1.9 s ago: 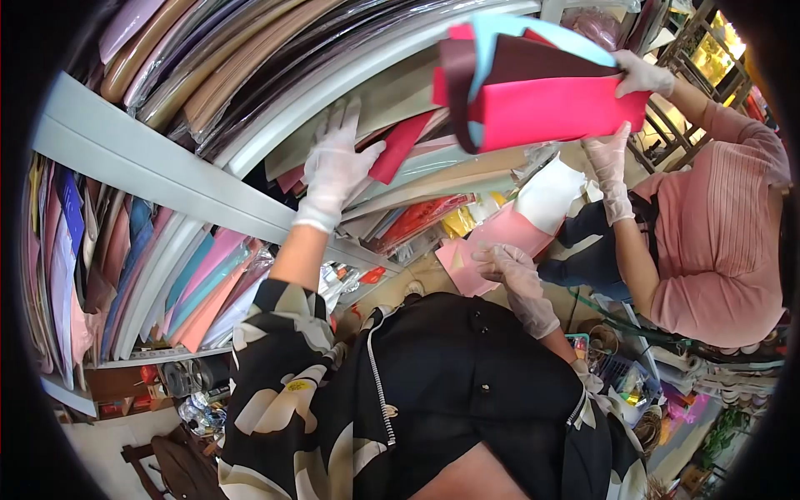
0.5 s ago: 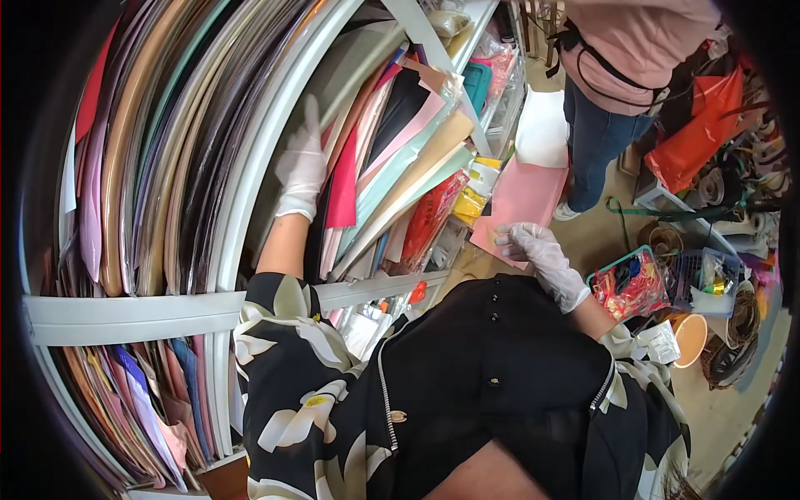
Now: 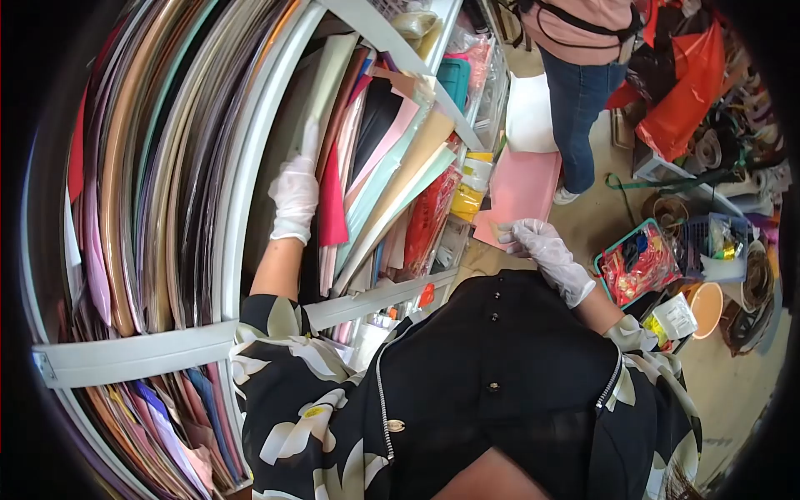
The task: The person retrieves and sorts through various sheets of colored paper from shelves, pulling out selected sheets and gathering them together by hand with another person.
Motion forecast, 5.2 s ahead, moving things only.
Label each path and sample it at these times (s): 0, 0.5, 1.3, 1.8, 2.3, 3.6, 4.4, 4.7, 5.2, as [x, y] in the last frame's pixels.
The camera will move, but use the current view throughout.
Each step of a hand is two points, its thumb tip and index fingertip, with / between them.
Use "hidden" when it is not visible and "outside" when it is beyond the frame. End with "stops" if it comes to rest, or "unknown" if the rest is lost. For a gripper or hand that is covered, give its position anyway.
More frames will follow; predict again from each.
pale green paper sheet: [312, 106] [311, 150] [367, 203] [427, 187] [450, 198] [446, 227] [419, 196] [390, 194] [390, 194]
pink, cream and brown paper stack: [342, 100] [342, 100] [342, 100] [342, 100] [308, 105] [300, 116] [296, 117] [299, 115] [291, 114]
left hand: [303, 167]/[313, 124] [315, 209]/[310, 157] [392, 261]/[402, 230] [317, 154]/[298, 140] [319, 147]/[295, 138] [297, 151]/[299, 131] [306, 144]/[296, 131] [301, 149]/[284, 131] [290, 145]/[269, 137]
right hand: [514, 226]/[505, 231] [501, 211]/[489, 213] [418, 212]/[413, 207] [482, 210]/[478, 196] [538, 226]/[536, 207] [552, 236]/[551, 209] [543, 221]/[535, 207] [514, 185]/[495, 186] [544, 203]/[537, 196]

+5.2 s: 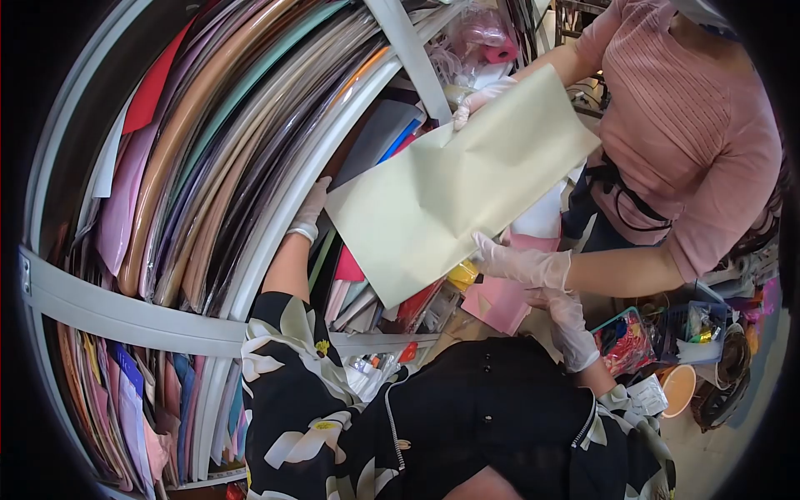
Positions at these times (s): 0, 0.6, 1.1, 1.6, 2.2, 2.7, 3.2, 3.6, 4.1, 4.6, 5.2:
pink, cream and brown paper stack: [344, 150] [341, 166] [329, 214] [333, 244] [397, 246] [403, 239] [403, 239] [403, 239] [403, 239] hidden hidden
gray, blue and green paper stack: [379, 140] [379, 140] [379, 140] [379, 140] [379, 140] [379, 140] [307, 192] [314, 182] [304, 206] [304, 191] [308, 190]
left hand: [331, 178]/[312, 164] [309, 204]/[287, 191] [322, 263]/[314, 254] [359, 291]/[356, 287] [452, 290]/[440, 256] [335, 221]/[325, 200] [339, 208]/[330, 185] [335, 198]/[327, 186] [326, 193]/[314, 171] [341, 213]/[328, 183] [329, 211]/[343, 175]
right hand: [544, 278]/[539, 271] [537, 304]/[526, 296] [521, 306]/[509, 299] [501, 309]/[489, 304] [502, 303]/[491, 300] [497, 305]/[486, 303] [496, 309]/[488, 308] [503, 314]/[496, 314] stops

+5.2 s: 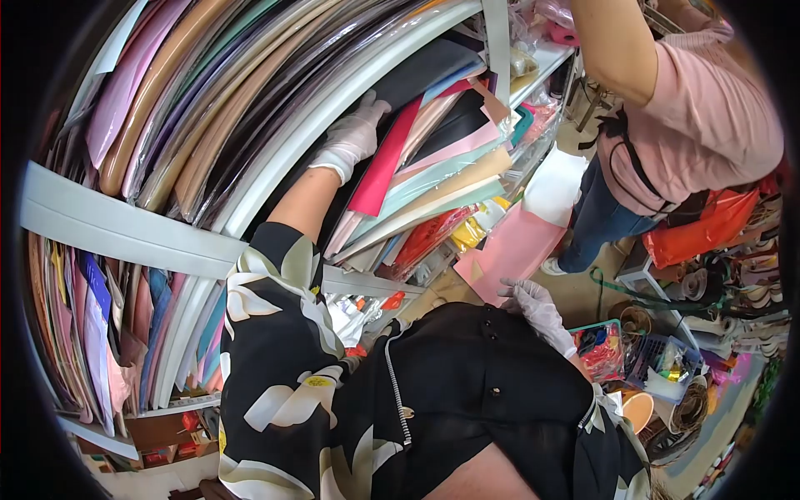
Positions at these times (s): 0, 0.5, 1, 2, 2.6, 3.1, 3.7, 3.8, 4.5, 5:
gray, blue and green paper stack: [400, 85] [399, 85] [391, 85] [430, 184] [420, 204] [403, 212] [423, 207] [426, 204] stops
left hand: [361, 134]/[385, 100] [370, 126]/[381, 97] [350, 113]/[340, 101] [346, 237]/[372, 214] [349, 227]/[346, 192] [365, 259]/[373, 244] [400, 238]/[414, 227] [397, 239]/[411, 228] [399, 240]/[418, 230] [387, 239]/[406, 229]
right hand: [515, 288]/[503, 282] [514, 282]/[504, 277] [521, 278]/[511, 273] [550, 147]/[520, 150] [525, 215]/[515, 210] [543, 217]/[534, 215] [565, 183]/[565, 166] [564, 180]/[566, 163] [575, 144]/[564, 124] [576, 128]/[561, 131]

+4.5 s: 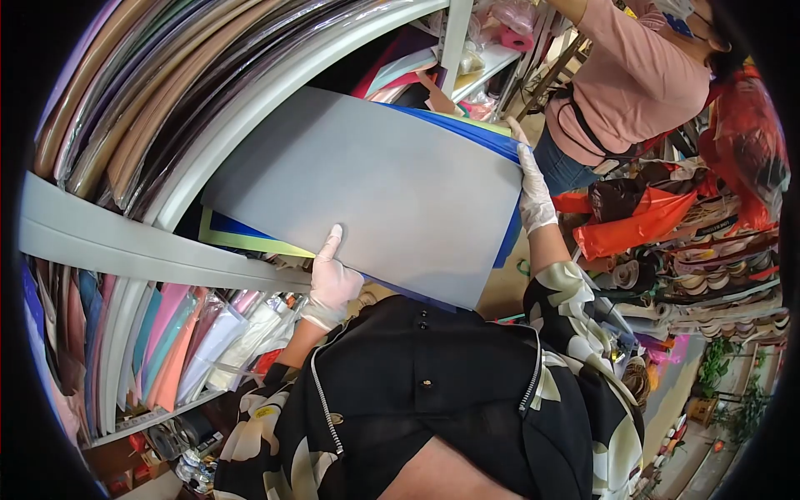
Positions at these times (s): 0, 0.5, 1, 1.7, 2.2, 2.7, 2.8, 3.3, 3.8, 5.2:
gray, blue and green paper stack: [375, 194] [372, 192] [362, 194] [388, 177] [401, 141] [438, 124] [438, 124] hidden hidden hidden
black, magenta and purple paper stack: [356, 72] [356, 72] [356, 72] [356, 72] [356, 72] [356, 72] [356, 72] [356, 72] [307, 118] [330, 78]
left hand: [338, 232]/[357, 222] [326, 231]/[344, 221] [333, 228]/[346, 219] [372, 213]/[389, 205] [399, 198]/[400, 196] [314, 188]/[307, 175] [308, 180]/[293, 157] [289, 146]/[287, 122] [286, 165]/[292, 140] [281, 120]/[296, 95]
right hand: [522, 142]/[511, 123] [521, 127]/[505, 129] [512, 177]/[502, 172] [520, 194]/[494, 191] [531, 215]/[511, 207] [535, 230]/[517, 213] [526, 231]/[509, 217] [517, 249]/[503, 237] [517, 261]/[504, 250] [510, 268]/[496, 259]

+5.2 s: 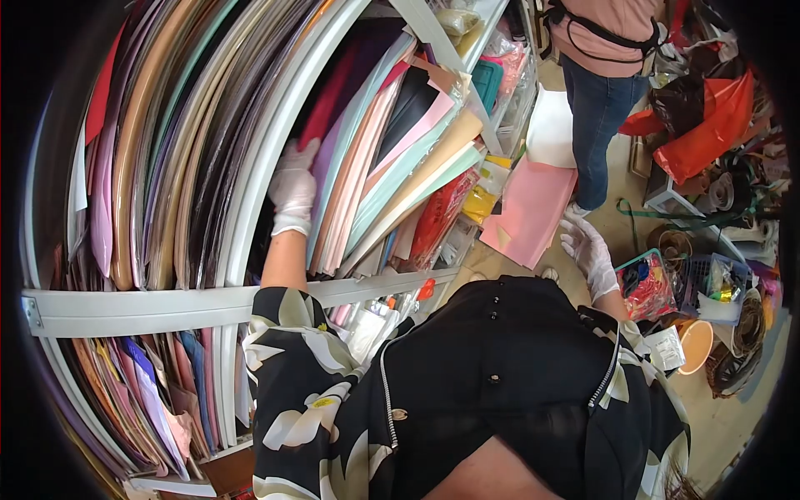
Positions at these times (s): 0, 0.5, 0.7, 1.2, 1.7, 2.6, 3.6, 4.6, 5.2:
black, magenta and purple paper stack: [322, 110] [307, 129] [310, 160] [307, 176] [304, 177] [299, 173] [303, 147] [305, 147] [308, 130]
left hand: [301, 163]/[304, 137] [288, 171]/[298, 145] [269, 155]/[268, 135] [271, 159]/[262, 149] [245, 171]/[248, 150] [269, 159]/[263, 152] [277, 170]/[270, 159] [322, 177]/[297, 164] [301, 165]/[289, 159]
right hand: [583, 221]/[569, 215] [537, 188]/[529, 183] [411, 161]/[406, 153] [312, 144]/[301, 142] [303, 153]/[292, 148] [332, 144]/[315, 147] [332, 171]/[314, 160] [348, 156]/[341, 146] [349, 152]/[336, 133]

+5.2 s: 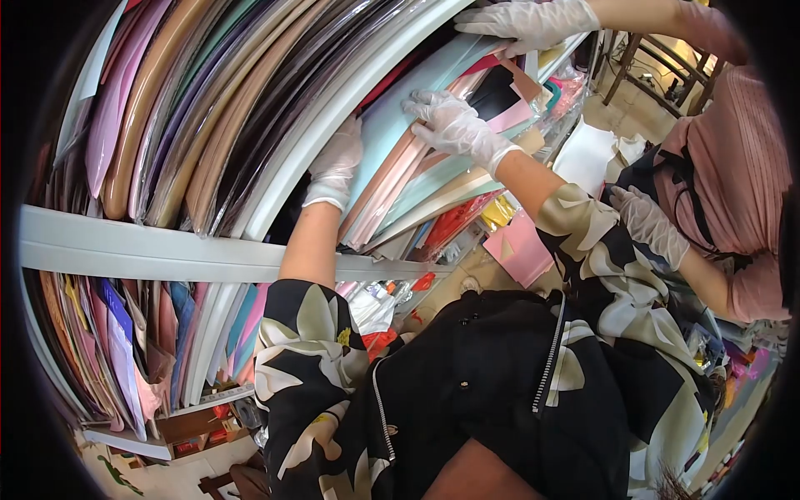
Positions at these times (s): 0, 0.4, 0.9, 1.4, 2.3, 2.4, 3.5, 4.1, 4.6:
black, magenta and purple paper stack: [381, 87] [383, 111] [393, 131] [423, 140] [452, 190] [447, 189] [559, 72] hidden hidden
left hand: [360, 122]/[345, 111] [371, 156]/[364, 143] [395, 200]/[391, 178] [398, 249]/[404, 249] [389, 273]/[343, 257] [385, 267]/[342, 253] [407, 230]/[370, 210] [369, 174]/[347, 166] [389, 148]/[365, 127]
right hand: [417, 125]/[408, 101] [436, 81]/[432, 85] [453, 78]/[459, 93] [499, 136]/[518, 148] [564, 217]/[551, 200] [564, 220]/[553, 205] [523, 234]/[510, 227] [475, 186]/[464, 187] [476, 180]/[468, 182]

